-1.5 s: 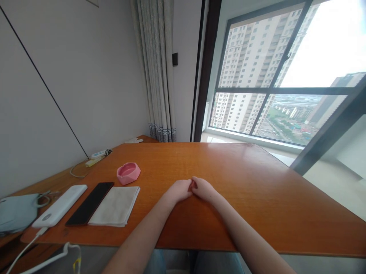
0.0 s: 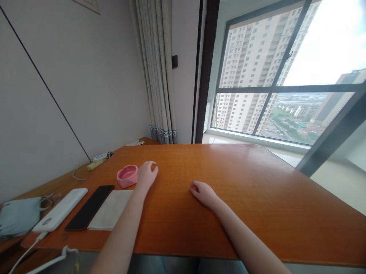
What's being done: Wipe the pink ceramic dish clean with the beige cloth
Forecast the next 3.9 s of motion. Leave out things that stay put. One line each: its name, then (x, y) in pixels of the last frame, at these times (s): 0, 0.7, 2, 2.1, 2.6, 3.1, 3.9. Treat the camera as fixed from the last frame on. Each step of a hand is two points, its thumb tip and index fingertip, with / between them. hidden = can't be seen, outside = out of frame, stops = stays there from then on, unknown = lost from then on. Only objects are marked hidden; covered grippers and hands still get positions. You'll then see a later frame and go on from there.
pink ceramic dish: (128, 176) (141, 174) (186, 187) (186, 187) (186, 187) (185, 185) (183, 183)
beige cloth: (112, 209) (112, 209) (112, 209) (122, 212) (159, 213) (200, 188) (191, 183)
left hand: (156, 167)/(156, 165) (132, 174)/(134, 175) (120, 197)/(129, 191) (121, 199)/(128, 194) (153, 195)/(157, 193) (193, 173)/(192, 169) (177, 180)/(181, 181)
right hand: (192, 189)/(193, 191) (194, 187)/(194, 188) (196, 177)/(194, 183) (196, 177)/(195, 183) (200, 173)/(196, 170) (199, 178)/(194, 178) (187, 197)/(187, 193)

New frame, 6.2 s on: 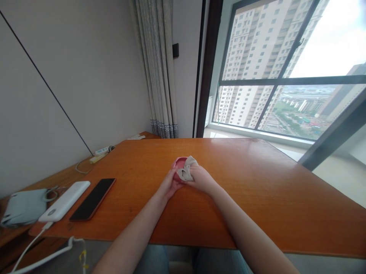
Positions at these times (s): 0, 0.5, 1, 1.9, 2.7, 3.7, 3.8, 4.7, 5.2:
beige cloth: (187, 169) (189, 170) (184, 171) (181, 174) stops

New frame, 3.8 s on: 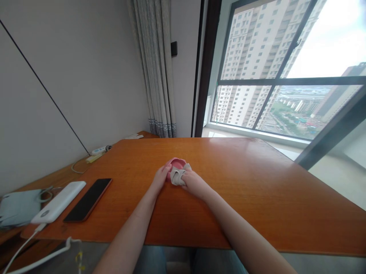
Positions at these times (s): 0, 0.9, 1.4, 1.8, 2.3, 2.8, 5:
beige cloth: (180, 176) (181, 175) (180, 174) (182, 173) (180, 176) (183, 171) (181, 164)
left hand: (172, 165)/(174, 165) (173, 164)/(174, 161) (172, 165)/(173, 165) (176, 166)/(175, 162) (174, 167)/(176, 165) (180, 170)/(175, 162) (171, 164)/(170, 159)
right hand: (181, 183)/(179, 183) (181, 182)/(178, 182) (182, 182)/(177, 179) (182, 182)/(177, 178) (177, 187)/(176, 181) (181, 180)/(176, 176) (185, 176)/(178, 166)

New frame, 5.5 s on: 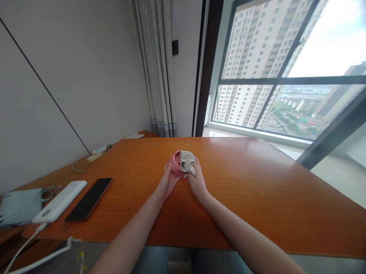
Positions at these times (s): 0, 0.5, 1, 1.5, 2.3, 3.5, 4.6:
pink ceramic dish: (179, 164) (187, 181) (175, 168) (175, 166) (185, 177) (177, 170) (173, 164)
left hand: (173, 163)/(175, 157) (180, 169)/(188, 170) (172, 164)/(174, 158) (175, 165)/(174, 157) (178, 167)/(184, 164) (173, 164)/(175, 158) (172, 164)/(164, 157)

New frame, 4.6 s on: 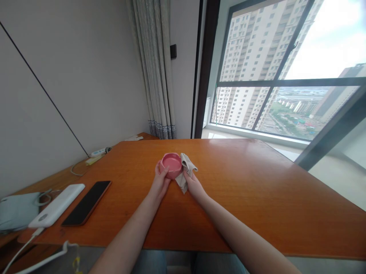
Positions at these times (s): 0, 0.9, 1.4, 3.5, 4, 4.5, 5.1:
pink ceramic dish: (172, 166) (181, 177) (180, 170) (181, 174) (185, 171) (181, 176) (183, 167)
left hand: (170, 166)/(163, 160) (176, 171)/(178, 166) (172, 165)/(178, 162) (178, 170)/(178, 168) (174, 166)/(183, 164) (176, 169)/(179, 166) (175, 167)/(178, 165)

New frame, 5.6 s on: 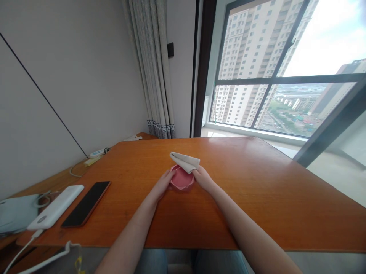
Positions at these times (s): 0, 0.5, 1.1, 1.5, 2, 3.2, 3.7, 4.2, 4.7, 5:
pink ceramic dish: (182, 177) (178, 173) (179, 171) (186, 178) (180, 175) (180, 172) (185, 182) (183, 177) (182, 172) (173, 164)
beige cloth: (186, 162) (190, 177) (191, 177) (194, 181) (188, 182) (187, 184) (194, 192) (187, 183) (190, 184) (182, 181)
left hand: (175, 169)/(179, 169) (170, 166)/(174, 164) (174, 168)/(174, 166) (178, 170)/(180, 173) (172, 168)/(174, 178) (170, 166)/(172, 164) (176, 170)/(183, 174) unknown
right hand: (189, 166)/(183, 162) (187, 169)/(184, 166) (190, 167)/(184, 166) (191, 165)/(186, 169) (190, 167)/(185, 168) (189, 168)/(185, 167) (187, 167)/(187, 172) (188, 167)/(185, 167) (190, 165)/(187, 166) (186, 173)/(182, 170)

